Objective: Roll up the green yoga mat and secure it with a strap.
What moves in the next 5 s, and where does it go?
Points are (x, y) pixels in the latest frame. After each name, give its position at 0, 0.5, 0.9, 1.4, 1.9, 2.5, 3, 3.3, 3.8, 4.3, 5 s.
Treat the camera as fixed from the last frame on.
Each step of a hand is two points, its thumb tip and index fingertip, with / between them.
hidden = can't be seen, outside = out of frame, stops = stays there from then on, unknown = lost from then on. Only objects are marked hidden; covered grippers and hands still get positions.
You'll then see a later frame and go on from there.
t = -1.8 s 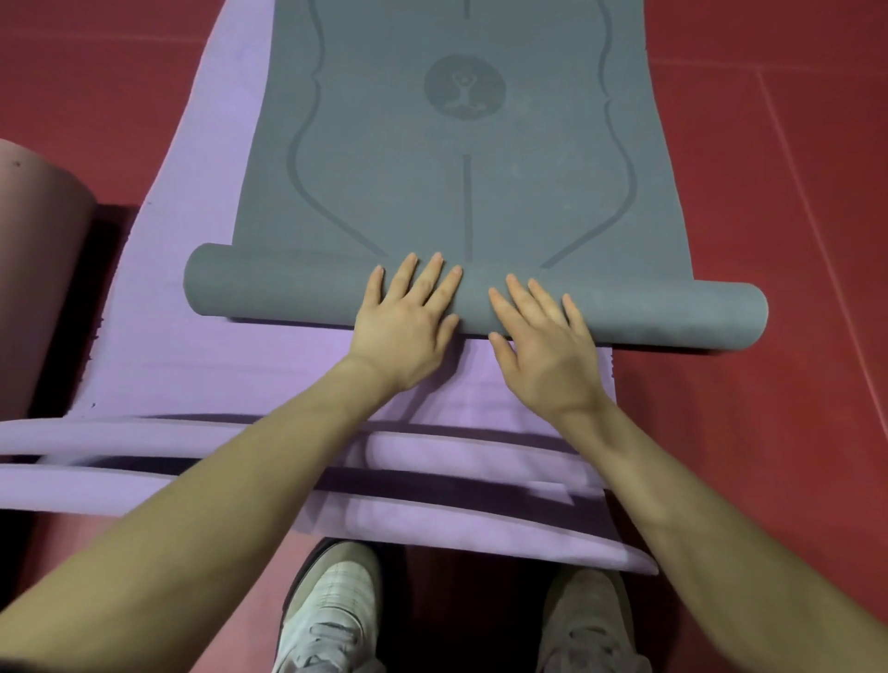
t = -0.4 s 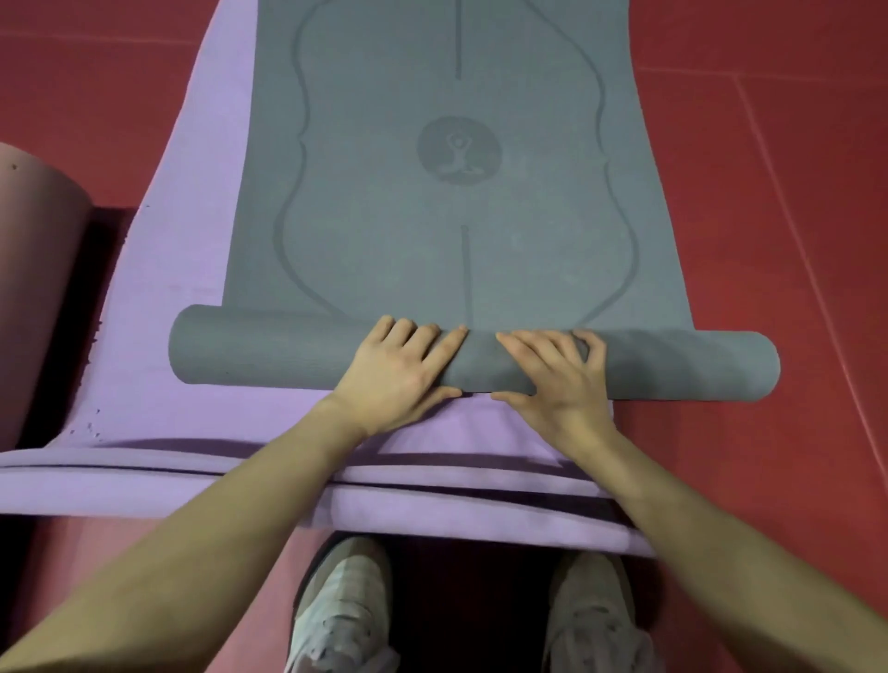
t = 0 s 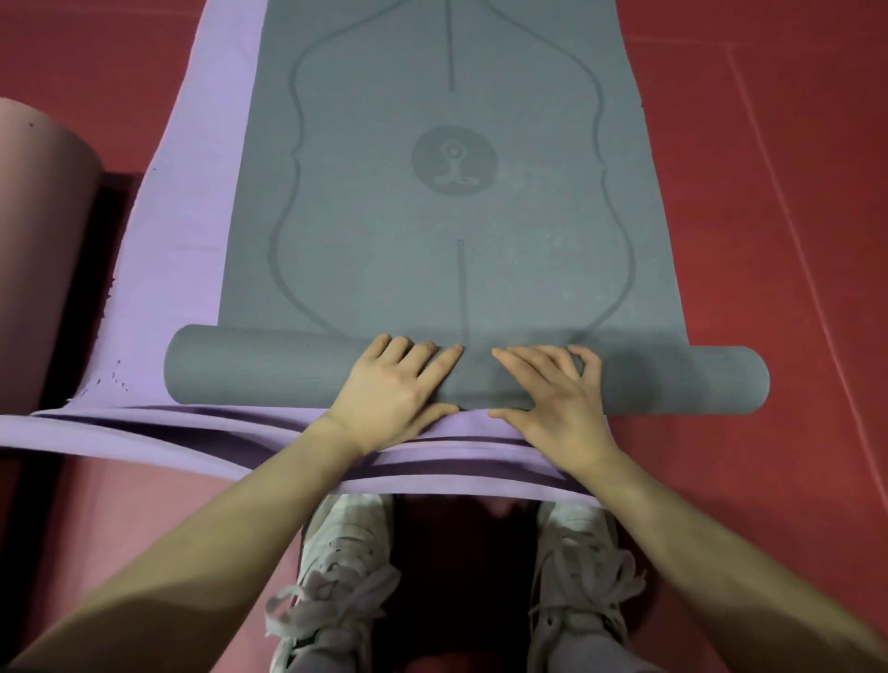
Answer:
green yoga mat: (458, 250) (460, 241) (459, 230) (457, 208) (456, 184) (459, 146) (458, 108) (456, 105) (452, 170) (458, 219) (457, 197)
left hand: (458, 397)/(448, 340) (457, 353)/(444, 302) (452, 310)/(434, 282) (446, 300)/(439, 263) (447, 273)/(442, 238) (452, 248)/(444, 213) (444, 241)/(448, 158) (447, 246)/(449, 177) (452, 318)/(446, 259) (463, 385)/(454, 325) (451, 340)/(452, 298)
right hand: (489, 406)/(500, 347) (485, 348)/(489, 308) (491, 310)/(501, 287) (492, 283)/(494, 261) (500, 264)/(500, 234) (501, 260)/(502, 220) (483, 240)/(494, 158) (485, 249)/(498, 185) (486, 331)/(501, 265) (493, 404)/(508, 330) (496, 333)/(513, 288)

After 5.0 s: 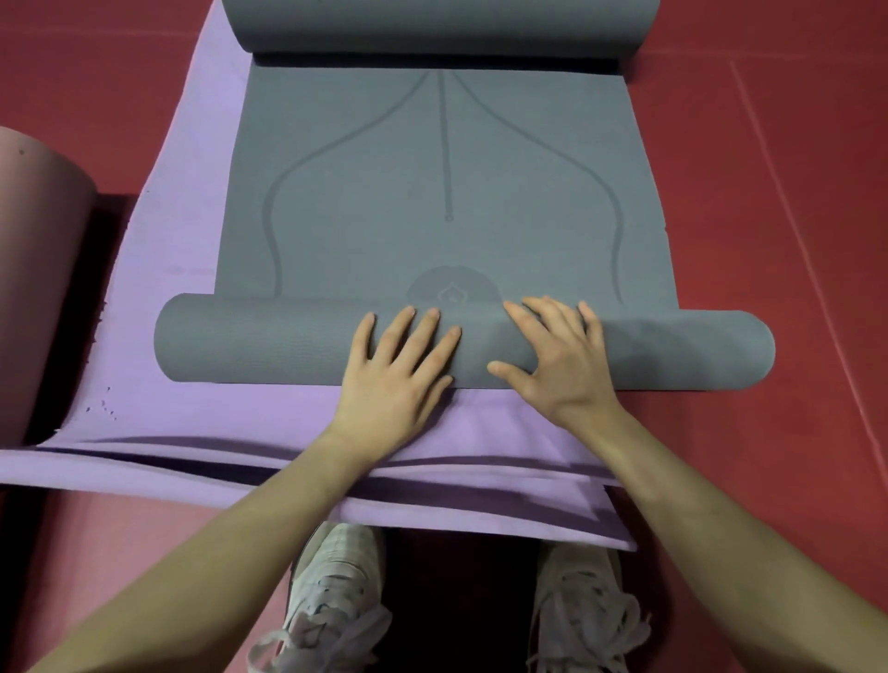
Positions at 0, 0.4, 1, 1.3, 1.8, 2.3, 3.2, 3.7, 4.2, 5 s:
green yoga mat: (450, 219) (448, 197) (447, 170) (446, 156) (446, 116) (442, 95) (441, 199) (446, 238) (446, 214) (450, 175)
left hand: (445, 365)/(446, 322) (443, 317)/(435, 282) (437, 301)/(428, 268) (440, 275)/(428, 245) (433, 256)/(432, 181) (430, 243)/(431, 143) (439, 365)/(432, 282) (443, 407)/(437, 321) (437, 337)/(435, 290) (443, 281)/(426, 249)
right hand: (492, 358)/(510, 310) (491, 314)/(496, 280) (483, 309)/(480, 258) (480, 297)/(471, 254) (473, 263)/(475, 196) (466, 243)/(469, 154) (483, 376)/(486, 285) (480, 422)/(482, 327) (493, 321)/(494, 291) (485, 262)/(487, 229)

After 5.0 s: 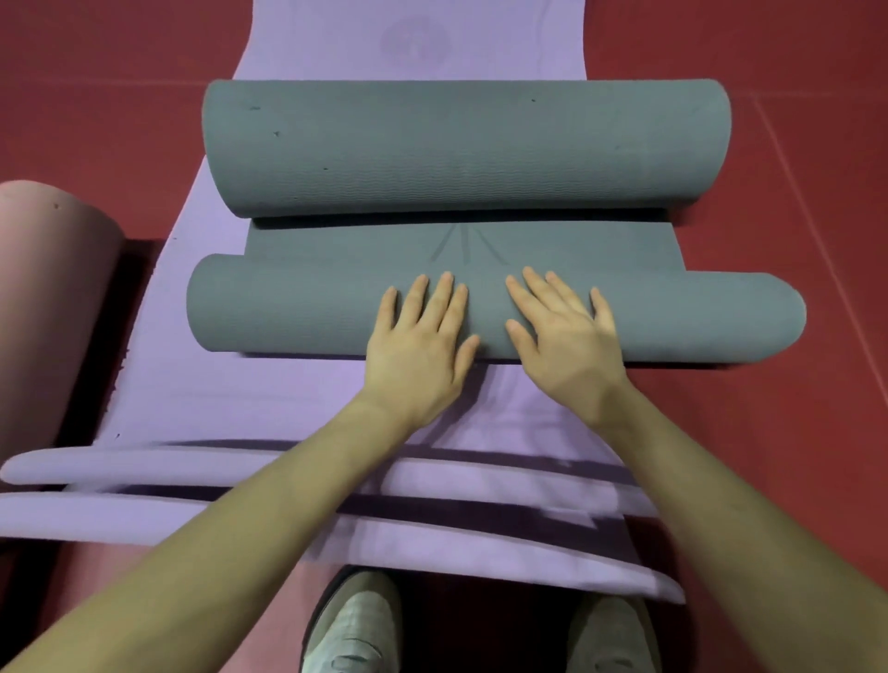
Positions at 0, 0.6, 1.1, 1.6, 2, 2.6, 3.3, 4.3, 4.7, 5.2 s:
green yoga mat: (475, 229) (475, 201) (475, 195) (472, 262) (472, 323) (475, 307) (469, 256) (465, 211) (465, 196) (468, 189)
left hand: (467, 336)/(448, 300) (466, 295)/(463, 209) (447, 300)/(457, 205) (456, 377)/(453, 290) (468, 443)/(469, 350) (485, 315)/(469, 277) (477, 235)/(458, 192) (484, 214)/(465, 185) (484, 235)/(470, 196) (470, 267)/(473, 161)
right hand: (511, 317)/(511, 280) (496, 298)/(507, 208) (501, 309)/(507, 216) (504, 392)/(519, 297) (510, 444)/(517, 340) (508, 399)/(524, 340) (523, 260)/(533, 218) (512, 226)/(526, 190) (527, 203)/(531, 181) (518, 273)/(529, 169)

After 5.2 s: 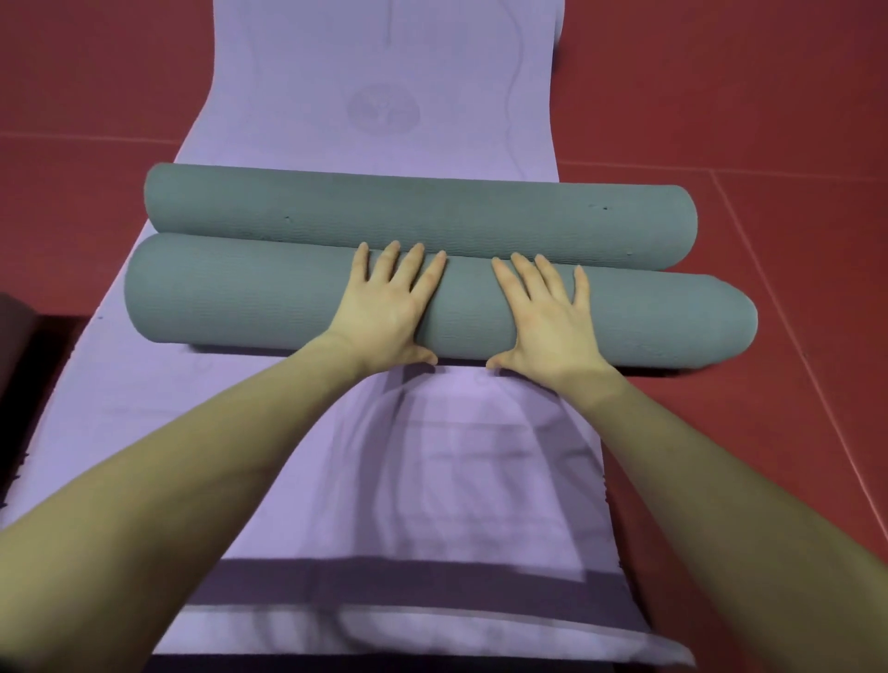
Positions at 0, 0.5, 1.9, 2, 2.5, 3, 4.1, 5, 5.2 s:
green yoga mat: (433, 275) (431, 318) (437, 437) (437, 428) (435, 392) (444, 363) (445, 308) (432, 494) (434, 469)
left hand: (436, 356)/(438, 246) (428, 420)/(439, 317) (465, 422)/(449, 356) (466, 401)/(449, 336) (454, 387)/(440, 346) (456, 374)/(444, 330) (426, 376)/(450, 266) (452, 558)/(467, 430) (457, 491)/(457, 408)
right hand: (487, 362)/(497, 256) (503, 417)/(507, 321) (512, 430)/(522, 384) (504, 437)/(518, 389) (504, 339)/(513, 297) (496, 312)/(511, 271) (499, 367)/(511, 262) (510, 563)/(506, 415) (518, 501)/(524, 402)

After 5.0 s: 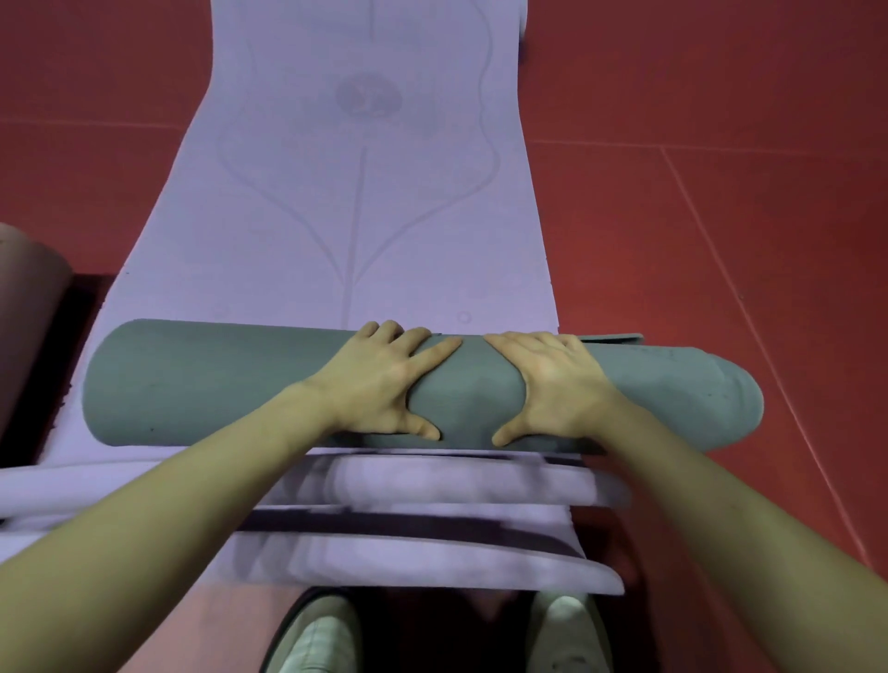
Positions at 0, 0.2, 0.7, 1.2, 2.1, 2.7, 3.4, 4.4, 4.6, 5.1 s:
green yoga mat: (423, 390) (425, 370) (420, 326) (404, 371) (468, 406) (537, 434) (575, 445) (554, 425) (572, 413) (577, 337)
left hand: (441, 433)/(451, 340) (443, 381)/(442, 324) (467, 379)/(476, 264) (455, 427)/(464, 332) (691, 471)/(706, 373) (727, 533)/(775, 449) (778, 541)/(793, 453) (742, 536)/(805, 434) (788, 525)/(875, 410) unknown
right hand: (488, 439)/(482, 329) (493, 391)/(496, 317) (514, 385)/(520, 275) (513, 422)/(511, 319) (744, 488)/(771, 453) (807, 573)/(796, 518) (817, 668)/outside (844, 561)/(859, 557) outside outside

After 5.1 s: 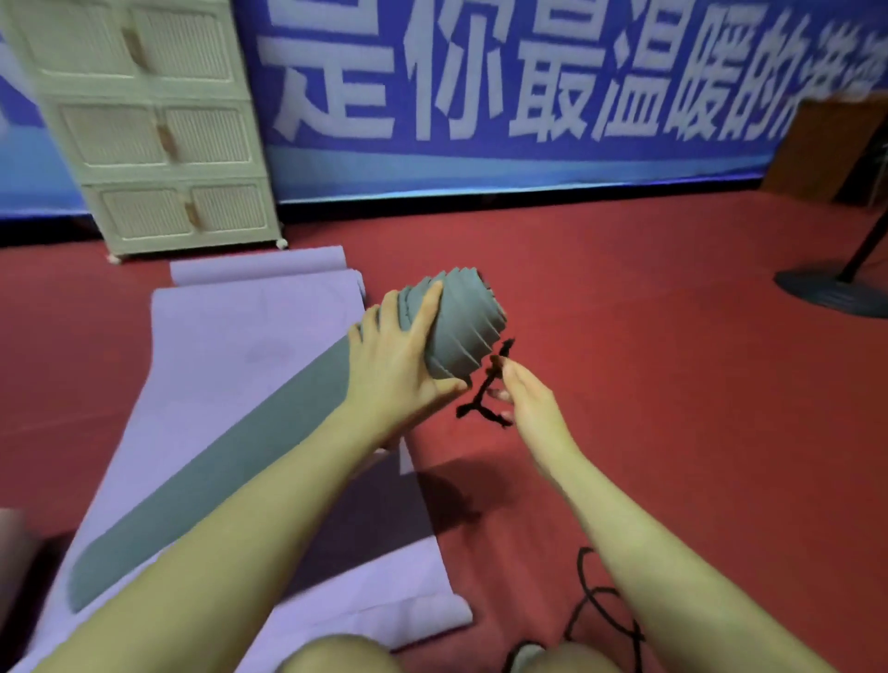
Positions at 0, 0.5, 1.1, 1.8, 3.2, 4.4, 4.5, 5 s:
green yoga mat: (284, 433) (247, 298) (318, 373) (312, 403) (339, 393) (336, 408) (341, 411) (338, 398)
black elastic strap: (487, 389) (372, 62) (382, 157) (373, 167) (297, 225) (290, 211) (302, 226) (309, 287)
left hand: (466, 380)/(430, 276) (366, 119)/outside (367, 222)/(283, 80) (337, 227)/(309, 197) (269, 180)/(279, 181) (209, 156)/(207, 166) (212, 165)/(215, 174) (207, 253)/(208, 247)
right hand: (503, 361)/(482, 351) (460, 67)/(407, 61) (453, 160)/(403, 149) (412, 196)/(397, 170) (401, 217)/(427, 190) (479, 205)/(480, 213) (480, 204)/(477, 214) (450, 236)/(429, 236)

